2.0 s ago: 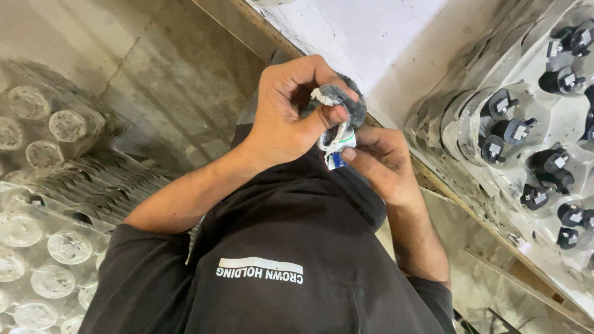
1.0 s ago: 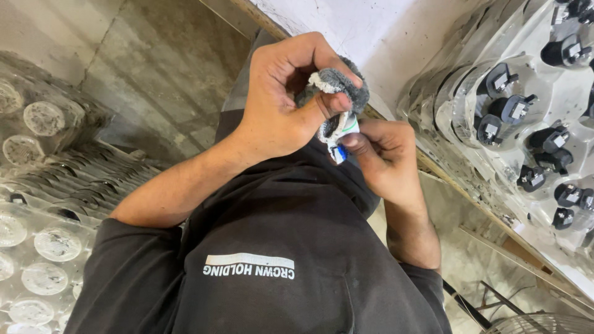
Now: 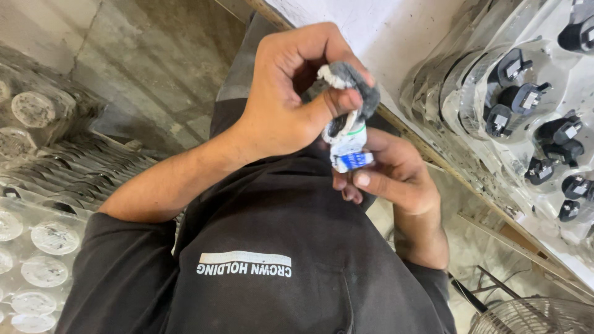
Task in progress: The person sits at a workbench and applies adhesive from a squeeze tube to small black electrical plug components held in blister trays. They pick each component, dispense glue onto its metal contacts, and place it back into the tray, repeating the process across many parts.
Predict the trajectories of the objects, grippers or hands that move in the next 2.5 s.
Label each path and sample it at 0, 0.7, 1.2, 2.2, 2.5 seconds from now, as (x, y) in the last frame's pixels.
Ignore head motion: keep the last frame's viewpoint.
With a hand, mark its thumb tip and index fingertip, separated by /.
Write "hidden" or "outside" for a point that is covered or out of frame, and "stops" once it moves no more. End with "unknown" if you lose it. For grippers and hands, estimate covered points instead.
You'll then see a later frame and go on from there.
white adhesive squeeze tube: (349, 141) (356, 146) (362, 151) (365, 151) (357, 128)
grey cloth rag: (349, 89) (362, 101) (363, 97) (359, 100) (332, 104)
left hand: (367, 98)/(355, 91) (372, 113)/(364, 101) (354, 89)/(347, 95) (368, 164)/(361, 145) (336, 143)/(326, 134)
right hand: (357, 173)/(337, 153) (346, 161)/(343, 151) (351, 171)/(360, 175) (369, 154)/(370, 136) (353, 142)/(353, 126)

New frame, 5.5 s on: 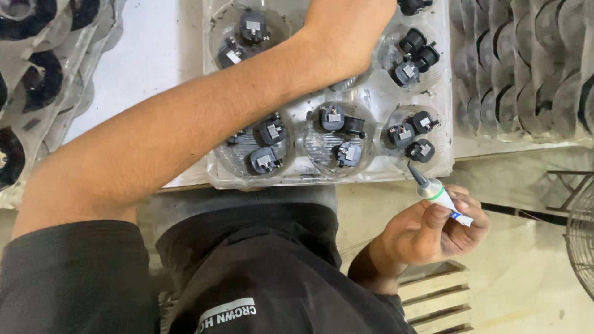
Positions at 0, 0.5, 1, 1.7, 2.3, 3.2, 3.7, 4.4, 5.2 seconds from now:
white adhesive squeeze tube: (438, 194) (426, 194) (424, 186) (310, 218) (294, 212) (288, 218) (285, 215) (285, 216) (425, 208)
black plug component: hidden hidden (380, 20) (210, 191) (210, 189) (217, 185) (228, 203) (229, 203) (298, 65)
left hand: (361, 34)/(373, 15) (380, 34)/(389, 18) (389, 44)/(391, 16) (236, 198)/(217, 164) (230, 200)/(218, 163) (243, 199)/(231, 160) (244, 218)/(243, 176) (235, 213)/(249, 183) (305, 87)/(298, 40)
right hand: (444, 205)/(460, 207) (435, 205)/(451, 202) (426, 197)/(445, 197) (308, 228)/(332, 232) (294, 217)/(304, 225) (289, 236)/(309, 227) (288, 222)/(315, 227) (284, 246)/(309, 230) (427, 216)/(458, 228)

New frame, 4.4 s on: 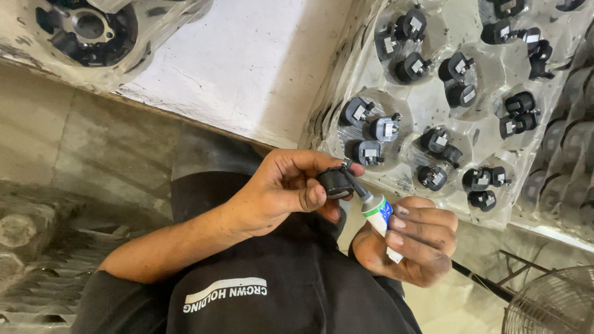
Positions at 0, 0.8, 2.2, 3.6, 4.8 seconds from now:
white adhesive squeeze tube: (379, 214) (495, 256) (485, 256) (418, 234) (410, 240)
black plug component: (335, 182) (462, 86) hidden (473, 88) (473, 88)
black plug component: (461, 95) hidden hidden (380, 165) (372, 178)
left hand: (325, 191)/(344, 169) (443, 106)/(470, 63) (455, 107)/(468, 86) (366, 174)/(388, 143) (367, 197)/(380, 156)
right hand: (374, 243)/(395, 235) (501, 264)/(516, 284) (493, 267)/(502, 280) (414, 241)/(432, 253) (415, 248)/(428, 256)

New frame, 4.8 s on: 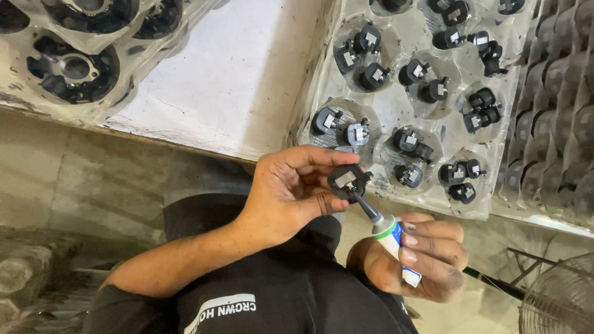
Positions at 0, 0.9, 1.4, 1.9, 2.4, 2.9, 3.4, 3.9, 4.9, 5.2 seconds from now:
white adhesive squeeze tube: (390, 236) (388, 229) (384, 234) (492, 262) (486, 263) (482, 251) (461, 232) (458, 228) (380, 213) (374, 210)
black plug component: (347, 181) (346, 197) (339, 197) (427, 102) (418, 100) (421, 106) stops
black plug component: (406, 140) (406, 140) (406, 140) (406, 140) (406, 140) (406, 140) (415, 141) (426, 142) (331, 164) (330, 165)
left hand: (345, 200)/(352, 159) (334, 209)/(350, 183) (324, 202)/(346, 184) (408, 115)/(430, 80) (401, 93)/(423, 95) (426, 95)/(430, 94) (389, 137)/(391, 131) (410, 163)/(434, 132) (333, 176)/(337, 136) (326, 176)/(337, 138)
right hand: (395, 243)/(408, 250) (394, 235)/(406, 246) (391, 236)/(404, 250) (503, 268)/(518, 285) (490, 270)/(510, 288) (489, 260)/(509, 278) (468, 244)/(489, 261) (461, 237)/(484, 256) (379, 219)/(404, 234) (371, 213)/(396, 230)

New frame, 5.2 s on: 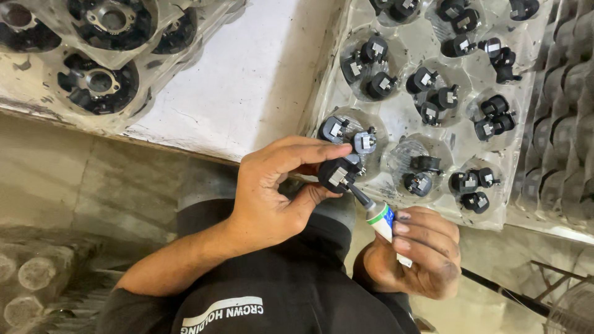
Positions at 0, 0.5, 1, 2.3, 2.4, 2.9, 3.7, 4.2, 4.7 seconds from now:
white adhesive squeeze tube: (381, 220) (385, 223) (389, 229) (385, 217) (428, 238) (521, 278) (531, 290) (468, 253) (404, 234)
black plug component: (337, 174) (335, 174) (338, 191) (333, 188) (341, 186) hidden hidden (409, 151) (409, 151)
black plug component: (419, 183) (419, 183) (419, 183) (419, 183) (419, 183) (419, 183) (415, 191) (412, 199) (354, 169)
left hand: (333, 185)/(343, 148) (330, 188)/(341, 151) (335, 210)/(343, 168) (323, 200)/(339, 166) (341, 205)/(348, 165) (397, 151)/(409, 142) (417, 185)/(413, 184) (397, 217)/(425, 171) (349, 180)/(355, 144)
right hand: (378, 223)/(404, 241) (383, 221)/(408, 240) (382, 271)/(415, 251) (392, 221)/(417, 236) (430, 256)/(461, 260) (534, 291)/(544, 308) (534, 304)/(551, 312) (464, 261)/(482, 274) (401, 239)/(420, 251)

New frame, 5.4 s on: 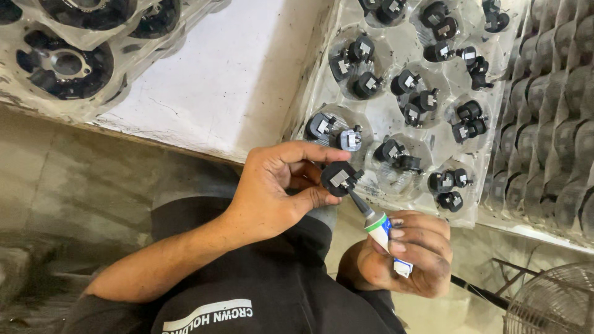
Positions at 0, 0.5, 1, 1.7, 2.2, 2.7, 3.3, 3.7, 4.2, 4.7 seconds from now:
white adhesive squeeze tube: (380, 229) (394, 242) (378, 232) (447, 255) (498, 272) (500, 284) (465, 261) (458, 258) (468, 270) (406, 255)
black plug component: (340, 178) (340, 199) (334, 200) (352, 189) (412, 190) (400, 189) stops
black plug component: (408, 163) (408, 163) (408, 163) (408, 163) (408, 163) (408, 163) (408, 163) (430, 169) (463, 179) (322, 187)
left hand: (330, 194)/(341, 161) (339, 219)/(346, 179) (326, 215)/(340, 187) (343, 205)/(353, 169) (398, 172)/(404, 171) (399, 169)/(413, 165) (475, 149)/(487, 145) (396, 164)/(404, 158) (444, 169)/(461, 158) (322, 173)/(326, 152)
right hand: (379, 231)/(399, 241) (394, 258)/(414, 259) (379, 234)/(398, 245) (459, 267)/(476, 274) (505, 288)/(521, 294) (500, 303)/(512, 304) (472, 269)/(501, 288) (464, 268)/(484, 285) (465, 279)/(479, 295) (417, 273)/(424, 274)

